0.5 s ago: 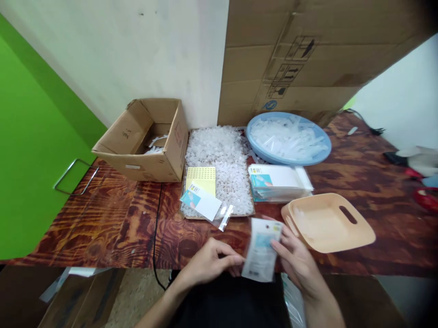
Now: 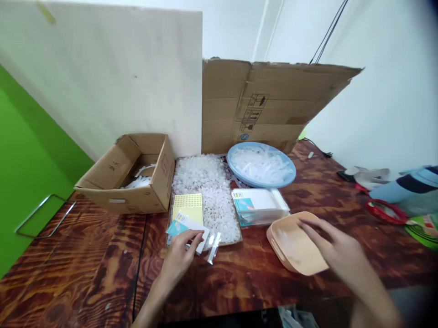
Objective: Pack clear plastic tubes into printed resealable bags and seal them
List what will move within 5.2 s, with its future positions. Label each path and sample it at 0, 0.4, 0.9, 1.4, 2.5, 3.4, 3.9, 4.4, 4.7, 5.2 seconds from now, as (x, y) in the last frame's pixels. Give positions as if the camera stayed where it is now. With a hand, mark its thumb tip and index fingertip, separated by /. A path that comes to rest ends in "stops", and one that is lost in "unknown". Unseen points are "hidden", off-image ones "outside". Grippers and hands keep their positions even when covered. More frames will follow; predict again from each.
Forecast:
clear plastic tube: hidden (253, 171) (240, 216) (212, 220) (228, 211) (217, 226) (220, 230) (242, 225) (241, 226) (239, 219)
white adhesive backing strip: (214, 248) (214, 248) (214, 248) (214, 248) (214, 248) (214, 248) (214, 248) (210, 238) (207, 247) (209, 230)
left hand: (201, 235)/(206, 235) (211, 225)/(215, 223) (215, 209)/(218, 209) (202, 210)/(203, 212) (196, 179)/(196, 173) (200, 220)/(206, 234) (210, 232)/(212, 236) (189, 218)/(191, 219) (190, 226)/(190, 221) (187, 222)/(187, 217)
right hand: (304, 225)/(300, 220) (255, 172)/(249, 172) (238, 214)/(239, 215) (211, 219)/(210, 223) (221, 207)/(223, 209) (213, 223)/(213, 226) (217, 228)/(217, 232) (238, 225)/(234, 216) (236, 226)/(232, 218) (234, 219)/(238, 214)

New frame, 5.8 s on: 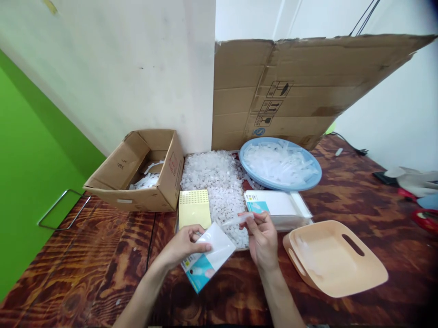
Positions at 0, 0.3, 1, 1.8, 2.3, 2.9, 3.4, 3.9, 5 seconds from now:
printed resealable bag: (209, 256) (212, 264) (220, 265) (222, 279) (209, 257) (212, 291) (219, 277) (242, 282) (215, 232)
clear plastic tube: (237, 220) (241, 222) (309, 248) (253, 246) hidden hidden hidden hidden hidden
white adhesive backing strip: (225, 231) (231, 229) (229, 225) (243, 237) (223, 221) (222, 234) (195, 217) hidden hidden
left hand: (213, 247)/(205, 241) (214, 257)/(207, 249) (218, 250)/(223, 249) (225, 261)/(230, 257) (212, 246)/(215, 241) (220, 235)/(223, 233) (190, 203)/(195, 209) (138, 156)/(139, 159) (202, 224)/(202, 224)
right hand: (248, 216)/(254, 218) (247, 221)/(250, 222) (297, 239)/(300, 249) (254, 241)/(247, 231) (253, 232)/(239, 227) (220, 239)/(217, 247) (225, 237)/(216, 235) (242, 232)/(234, 230) (228, 233)/(228, 236)

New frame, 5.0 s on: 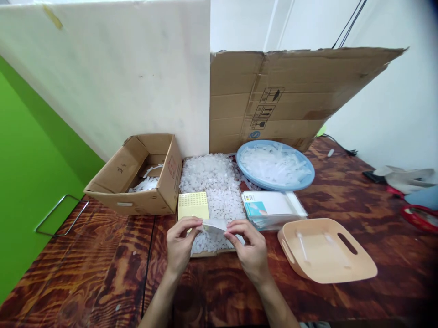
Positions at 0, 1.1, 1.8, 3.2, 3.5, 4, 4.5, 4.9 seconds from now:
printed resealable bag: (215, 229) (215, 254) (215, 255) (212, 258) (212, 259) (212, 257) (215, 255) (210, 257)
left hand: (202, 225)/(202, 225) (204, 279)/(205, 288) (207, 283)/(207, 292) (205, 286)/(204, 294) (204, 287)/(204, 294) (205, 280)/(203, 290) (211, 274)/(203, 286) (203, 274)/(200, 288)
right hand: (227, 232)/(227, 235) (235, 267)/(230, 265) (233, 275)/(232, 282) (228, 269)/(232, 285) (228, 270)/(231, 286) (227, 270)/(229, 284) (220, 271)/(234, 285) (233, 261)/(235, 282)

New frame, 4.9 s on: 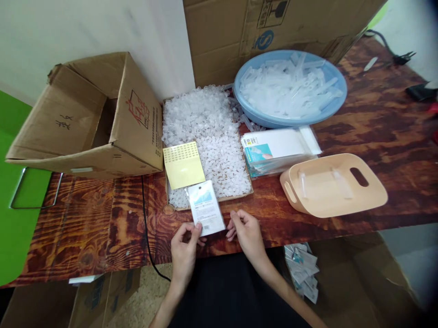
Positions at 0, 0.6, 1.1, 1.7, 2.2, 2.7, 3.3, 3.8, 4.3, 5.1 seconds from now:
printed resealable bag: (205, 209) (199, 208) (216, 212) (221, 210) (221, 213) (222, 213) (210, 208) (229, 220) (354, 298) hidden
clear plastic tube: (303, 185) (303, 185) (303, 185) (303, 185) (303, 185) (303, 185) (303, 185) (303, 185) (303, 185) (307, 160)
left hand: (199, 224)/(198, 235) (194, 226)/(193, 237) (207, 233)/(200, 242) (200, 223)/(209, 219) (209, 229)/(207, 230) (205, 223)/(210, 225) (208, 227)/(199, 227) (221, 236)/(215, 237) (223, 196)/(226, 196) (245, 149)/(236, 147)
right hand: (230, 210)/(232, 226) (208, 220)/(214, 218) (221, 208)/(216, 203) (224, 208)/(221, 199) (224, 212)/(220, 204) (226, 211)/(222, 204) (210, 225)/(210, 207) (249, 216)/(233, 204) unknown

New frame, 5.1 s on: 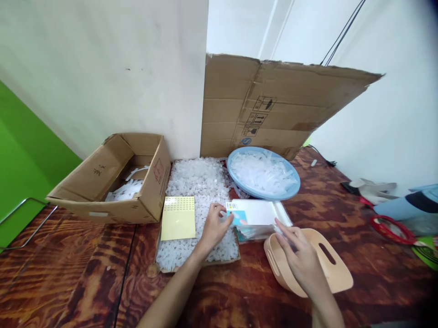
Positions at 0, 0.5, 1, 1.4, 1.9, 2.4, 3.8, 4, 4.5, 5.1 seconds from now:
printed resealable bag: (253, 213) (204, 229) (205, 246) (199, 249) (190, 283) (196, 296) stops
clear plastic tube: (279, 231) (250, 228) (220, 244) (204, 251) (188, 289) (194, 306) stops
left hand: (233, 214)/(226, 210) (195, 233)/(191, 225) (189, 239)/(187, 234) (181, 241)/(181, 236) (173, 270)/(170, 263) (191, 216)/(196, 215) (192, 215)/(195, 219) (191, 218)/(194, 221) (189, 221)/(193, 225) (188, 223)/(192, 228)
right hand: (278, 233)/(273, 221) (252, 229)/(254, 223) (234, 242)/(231, 236) (218, 259)/(210, 249) (223, 219)/(211, 220) (217, 195)/(215, 195) (239, 178)/(236, 179) (237, 176)/(237, 180) (241, 175)/(238, 171) (233, 178)/(235, 177)

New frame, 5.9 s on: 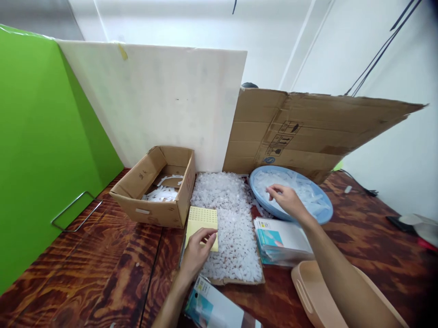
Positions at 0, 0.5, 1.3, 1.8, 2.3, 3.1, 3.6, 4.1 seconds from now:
clear plastic tube: (270, 192) (229, 254) (233, 267) (235, 255) (259, 267) (245, 263) (248, 265) (237, 268)
left hand: (215, 235)/(219, 233) (222, 254)/(225, 254) (224, 259)/(224, 262) (226, 237)/(225, 245) (228, 217)/(230, 217) (217, 248)/(217, 245) (218, 258)/(218, 253) (226, 271)/(230, 264)
right hand: (265, 191)/(265, 200) (226, 247)/(224, 260) (227, 267)/(228, 268) (232, 256)/(233, 259) (251, 260)/(252, 268) (238, 260)/(231, 250) (240, 259)/(239, 264) (235, 265)/(236, 269)

